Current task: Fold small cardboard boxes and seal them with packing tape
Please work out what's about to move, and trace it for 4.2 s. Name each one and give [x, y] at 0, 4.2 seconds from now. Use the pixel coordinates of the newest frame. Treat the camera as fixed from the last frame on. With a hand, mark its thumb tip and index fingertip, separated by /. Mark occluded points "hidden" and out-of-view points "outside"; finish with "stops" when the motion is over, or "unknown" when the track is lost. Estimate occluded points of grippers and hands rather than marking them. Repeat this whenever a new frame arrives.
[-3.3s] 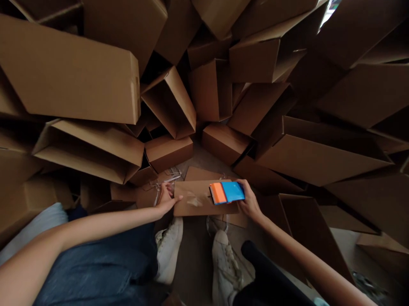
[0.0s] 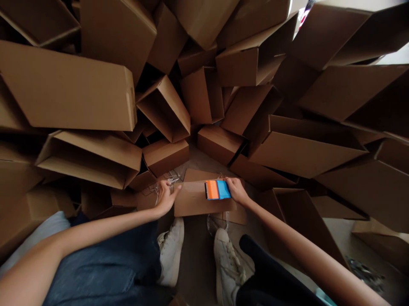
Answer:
blue and orange tape dispenser: [218, 190] [230, 184]
left hand: [178, 187]/[170, 185] [174, 197]/[165, 208]
right hand: [225, 177]/[231, 187] [235, 177]/[235, 184]

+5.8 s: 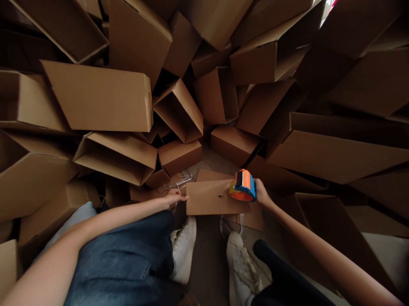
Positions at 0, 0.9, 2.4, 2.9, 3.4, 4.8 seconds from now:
blue and orange tape dispenser: [243, 186] [243, 186] hidden hidden [246, 187] [265, 191]

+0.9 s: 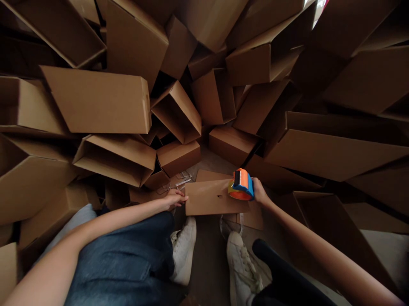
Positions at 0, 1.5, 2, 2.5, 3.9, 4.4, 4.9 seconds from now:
blue and orange tape dispenser: [242, 185] hidden hidden [244, 186] [262, 190] [267, 190] [270, 195]

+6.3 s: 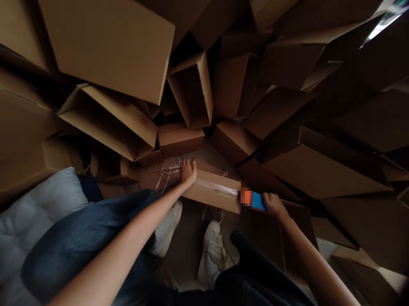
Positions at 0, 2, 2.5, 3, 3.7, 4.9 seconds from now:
small brown cardboard box: [211, 190] [192, 185] stops
blue and orange tape dispenser: [252, 200] [228, 197] [230, 198] [227, 199] [224, 196] [225, 197]
left hand: [193, 162]/[190, 160] [214, 174]/[213, 164] [213, 178]/[218, 168] [221, 184]/[232, 173] [202, 167]/[205, 162] [204, 176]/[203, 168]
right hand: [263, 192]/[262, 202] [238, 193]/[235, 198] [238, 191]/[234, 202] [230, 209]/[227, 193] [224, 205]/[225, 190] [224, 206]/[226, 191]

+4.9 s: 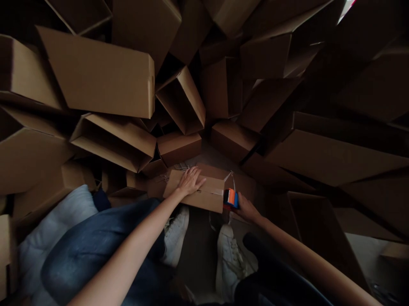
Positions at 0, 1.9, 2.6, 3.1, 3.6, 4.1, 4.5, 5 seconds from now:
blue and orange tape dispenser: [231, 199] [232, 196] [239, 200] [247, 202] [257, 204] [247, 205] [243, 202] [238, 200]
left hand: [204, 179]/[203, 171] [225, 192]/[225, 179] stops
right hand: [232, 208]/[232, 192] [235, 208]/[233, 189] [243, 208]/[239, 191] [252, 211]/[248, 195] [261, 214]/[260, 197] [256, 216]/[250, 198] [252, 212]/[247, 195] [242, 209]/[238, 192]

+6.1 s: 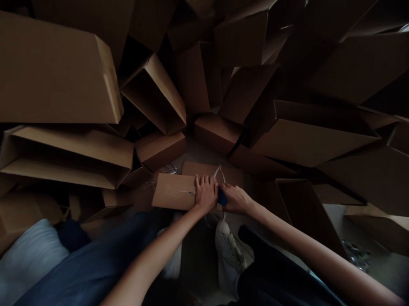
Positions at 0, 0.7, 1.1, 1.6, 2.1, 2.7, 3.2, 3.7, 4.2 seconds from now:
blue and orange tape dispenser: [222, 196] [223, 199] [222, 196] [220, 198] [223, 195] [220, 196] [219, 196] [231, 200] [238, 204]
left hand: [217, 183]/[215, 179] [215, 184]/[214, 180] [214, 183]/[213, 179] [214, 184]/[213, 180] [213, 181]/[213, 180] [213, 175]/[211, 179] stops
right hand: [223, 204]/[220, 190] [225, 210]/[221, 194] [223, 209]/[221, 192] [220, 208]/[220, 194] [226, 204]/[222, 187] [221, 206]/[219, 191] [218, 208]/[218, 192] [245, 212]/[238, 197] [249, 215]/[242, 199]

